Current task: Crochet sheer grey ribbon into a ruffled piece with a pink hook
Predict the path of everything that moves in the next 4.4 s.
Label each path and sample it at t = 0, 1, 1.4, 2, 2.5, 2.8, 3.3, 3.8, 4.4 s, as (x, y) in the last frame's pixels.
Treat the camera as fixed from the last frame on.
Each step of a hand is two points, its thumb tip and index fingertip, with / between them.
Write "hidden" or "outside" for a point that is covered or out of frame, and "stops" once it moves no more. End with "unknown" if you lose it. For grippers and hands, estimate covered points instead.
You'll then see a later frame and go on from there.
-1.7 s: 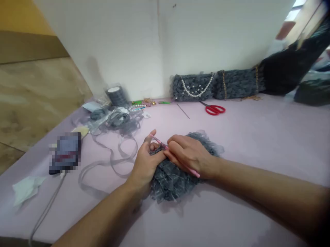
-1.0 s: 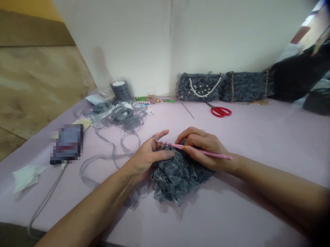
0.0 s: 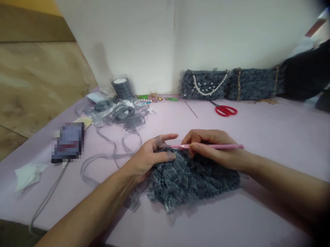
pink crochet hook: (205, 146) (202, 155) (211, 151) (207, 145) (203, 137) (198, 147) (199, 151) (200, 152) (213, 147)
grey ruffled crochet piece: (191, 177) (187, 175) (190, 175) (195, 178) (194, 178) (196, 180) (201, 186) (196, 182) (193, 170)
left hand: (178, 156)/(177, 136) (175, 153)/(169, 131) (171, 151)/(173, 133) (178, 153)/(176, 136) (176, 155)/(178, 140) (181, 157)/(180, 140) (190, 156)/(174, 134) (180, 160)/(195, 152) (172, 145)/(179, 140)
right hand: (190, 145)/(196, 156) (188, 154)/(195, 157) (195, 149)/(201, 155) (190, 143)/(194, 154) (193, 132)/(199, 146) (184, 146)/(189, 156) (180, 144)/(188, 159) (185, 146)/(192, 162) (198, 141)/(198, 153)

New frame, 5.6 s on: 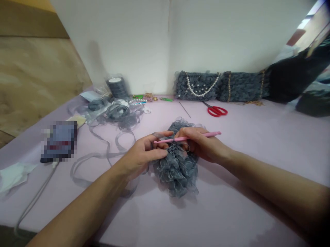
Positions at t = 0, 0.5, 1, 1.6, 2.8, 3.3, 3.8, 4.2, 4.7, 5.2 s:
pink crochet hook: (188, 138) (191, 140) (201, 134) (201, 136) (198, 141) (224, 135) (228, 128) (210, 135) (206, 144) (205, 145)
grey ruffled crochet piece: (177, 162) (179, 163) (179, 163) (179, 163) (192, 153) (193, 155) (196, 156) (197, 160) (197, 159) (194, 161)
sheer grey ribbon strand: (105, 155) (105, 154) (105, 156) (105, 155) (107, 157) (109, 153) (114, 152) (114, 152) (110, 154) (110, 154)
left hand: (170, 153)/(172, 134) (170, 151)/(174, 134) (170, 152)/(173, 134) (171, 152)/(173, 134) (184, 132)/(175, 118) (181, 135)/(182, 120) (176, 139)/(183, 128) (191, 140)/(193, 132) (187, 138)/(175, 117) (187, 138)/(182, 121)
right hand: (180, 131)/(185, 147) (180, 137)/(189, 149) (191, 129)/(195, 145) (191, 132)/(190, 145) (188, 138)/(189, 142) (207, 132)/(196, 137) (209, 125)/(196, 135) (194, 130)/(197, 141) (192, 137)/(199, 147) (195, 144)/(197, 147)

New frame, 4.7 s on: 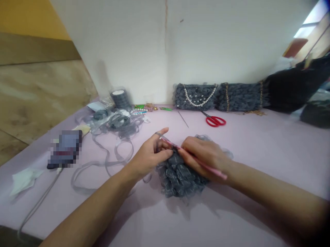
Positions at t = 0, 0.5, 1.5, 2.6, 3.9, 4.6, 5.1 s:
pink crochet hook: (193, 158) (192, 159) (204, 150) (199, 152) (207, 137) (204, 142) (203, 141)
grey ruffled crochet piece: (186, 172) (182, 174) (191, 193) (182, 165) (188, 158) (188, 163) (187, 160)
sheer grey ribbon strand: (105, 164) (104, 164) (102, 165) (102, 166) (125, 160) (107, 166) (104, 166)
left hand: (175, 151)/(168, 129) (176, 151)/(174, 134) (164, 157)/(173, 147) (179, 153)/(183, 148) (128, 125)/(131, 122) (165, 149)/(170, 132) (153, 135)/(157, 124)
right hand: (180, 151)/(188, 159) (183, 157)/(186, 160) (188, 151)/(180, 153) (183, 145)/(188, 157) (196, 128)/(201, 144) (192, 133)/(198, 151) (192, 133)/(198, 150)

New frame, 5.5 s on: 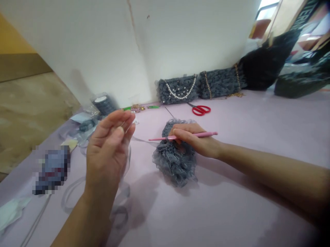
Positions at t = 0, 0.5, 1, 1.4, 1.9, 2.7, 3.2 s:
pink crochet hook: (184, 137) (184, 136) (184, 134) (183, 137) (181, 138) (184, 145) (180, 160)
grey ruffled crochet piece: (175, 155) (176, 155) (175, 154) (175, 155) (175, 157) (173, 162) (174, 167)
sheer grey ribbon strand: (82, 180) (94, 178) (97, 177) (99, 177) (98, 177) (96, 179) (94, 180)
left hand: (124, 129)/(123, 114) (151, 150)/(155, 135) (148, 141)/(146, 127) (152, 135)/(133, 116) (155, 140)/(157, 127) (155, 142)/(158, 132) (169, 170)/(163, 134)
right hand: (172, 130)/(182, 145) (172, 129)/(182, 145) (172, 128)/(182, 143) (171, 130)/(178, 146) (171, 131)/(180, 148) (169, 139)/(171, 152) (169, 157)/(168, 163)

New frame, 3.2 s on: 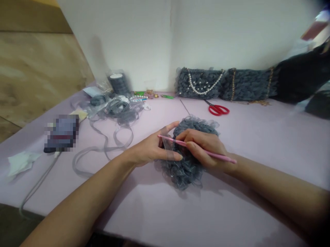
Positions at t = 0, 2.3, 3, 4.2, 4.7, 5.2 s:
pink crochet hook: (197, 149) (196, 173) (185, 151) (195, 142) stops
grey ruffled crochet piece: (188, 155) (184, 139) (184, 149) (187, 166) (187, 169) (190, 166)
left hand: (182, 157)/(179, 122) (174, 146)/(172, 118) (183, 148)/(181, 128) (185, 150)/(190, 138) (184, 141)/(179, 123) (185, 142)/(172, 122)
right hand: (186, 144)/(182, 150) (183, 160)/(193, 177) (175, 148)/(178, 150) (179, 137)/(185, 147) (181, 136)/(189, 148) (183, 137)/(191, 148)

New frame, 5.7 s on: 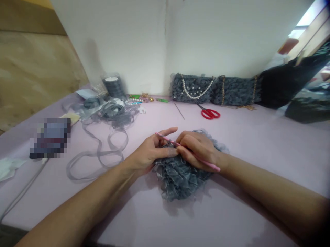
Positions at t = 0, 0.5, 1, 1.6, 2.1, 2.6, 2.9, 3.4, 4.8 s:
pink crochet hook: (188, 151) (192, 150) (197, 149) (193, 141) (192, 140) (194, 141) (194, 145) (194, 141) (197, 135)
grey ruffled crochet piece: (186, 169) (180, 171) (177, 168) (189, 175) (182, 166) (185, 160) (189, 162) (186, 159) (178, 154)
left hand: (180, 151)/(177, 129) (173, 149)/(174, 128) (165, 146)/(171, 135) (174, 152)/(177, 145) (182, 146)/(180, 139) (169, 134)/(184, 135) (178, 156)/(188, 140) (188, 157)/(191, 139) (176, 148)/(176, 124)
right hand: (178, 149)/(182, 154) (182, 148)/(184, 153) (185, 147)/(184, 153) (179, 137)/(175, 147) (176, 132)/(186, 146) (182, 134)/(185, 147) (182, 140)/(180, 150) (179, 134)/(184, 149) (188, 130)/(186, 144)

